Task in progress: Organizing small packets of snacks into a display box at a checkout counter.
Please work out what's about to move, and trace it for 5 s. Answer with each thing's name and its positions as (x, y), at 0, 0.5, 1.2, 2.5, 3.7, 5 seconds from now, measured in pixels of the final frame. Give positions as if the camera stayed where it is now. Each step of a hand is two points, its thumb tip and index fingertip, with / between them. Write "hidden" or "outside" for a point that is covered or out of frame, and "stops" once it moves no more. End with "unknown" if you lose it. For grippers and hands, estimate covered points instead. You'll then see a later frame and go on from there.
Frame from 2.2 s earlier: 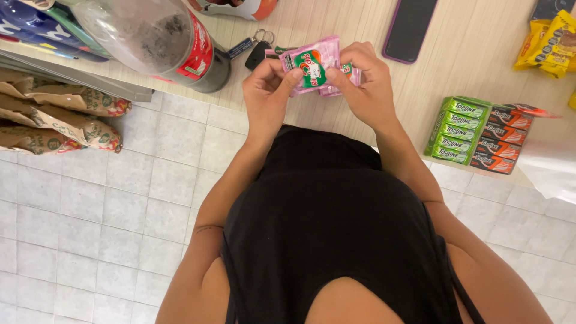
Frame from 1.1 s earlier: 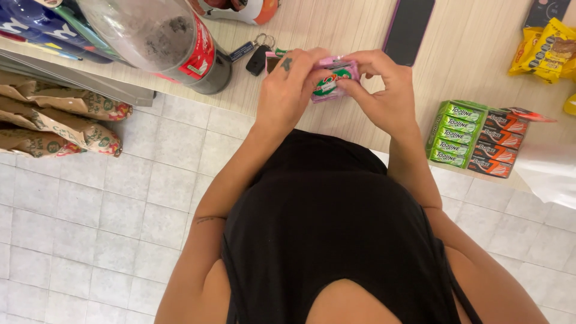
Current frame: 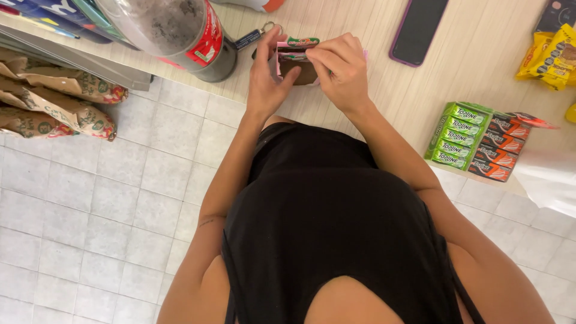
pink snack packet: (371, 61) (371, 61) (348, 68) (301, 61) hidden hidden
pink snack packet: hidden hidden hidden (346, 67) (300, 64) hidden
pink snack packet: hidden hidden hidden hidden (340, 70) (364, 58)
left hand: (298, 70)/(278, 29) (288, 61)/(284, 42) (289, 63)/(285, 48) (295, 68)/(288, 47) (289, 73)/(284, 48) (289, 73)/(284, 47)
right hand: (314, 49)/(307, 58) (344, 88)/(348, 50) (358, 53)/(359, 54) (347, 78)/(351, 49) (342, 53)/(344, 43) (385, 49)/(381, 53)

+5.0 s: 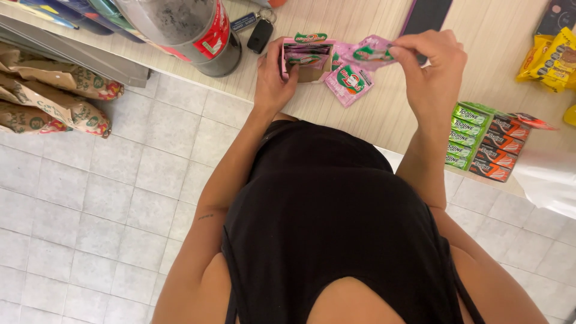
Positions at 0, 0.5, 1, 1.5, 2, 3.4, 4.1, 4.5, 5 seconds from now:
pink snack packet: (371, 53) (305, 60) (307, 63) (307, 63) hidden hidden hidden hidden hidden
pink snack packet: (349, 82) (350, 80) (351, 79) (366, 50) (306, 62) hidden hidden hidden hidden
pink snack packet: hidden hidden (347, 58) (347, 58) hidden (318, 61) (309, 71) (309, 71) hidden
pink snack packet: hidden hidden hidden hidden hidden (348, 67) (353, 61) (356, 70) (319, 56)
left hand: (294, 67)/(289, 41) (303, 71)/(291, 40) (296, 74)/(292, 36) (293, 74)/(292, 38) (301, 75)/(291, 38) stops
right hand: (393, 44)/(389, 48) (323, 45)/(317, 61) (344, 99)/(368, 73) (395, 45)/(390, 45) (318, 52)/(314, 60) (337, 47)/(338, 54) (345, 51)/(351, 37) (370, 56)/(373, 61) (346, 36)/(342, 43)

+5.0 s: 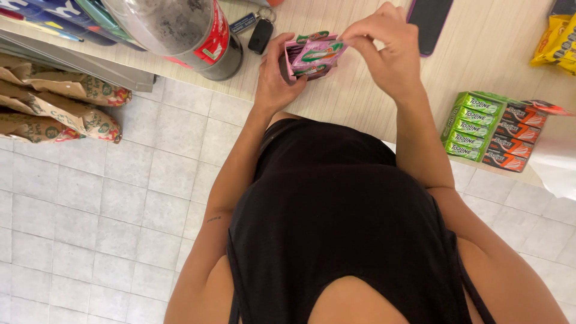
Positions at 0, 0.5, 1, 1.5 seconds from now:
pink snack packet: (320, 54) (310, 71) stops
left hand: (304, 76)/(292, 37) (303, 83)/(297, 35) (311, 79)/(298, 34) (316, 77)/(297, 30)
right hand: (346, 32)/(343, 39) (329, 50)/(327, 66) (324, 59)/(325, 70) (327, 58)/(333, 64)

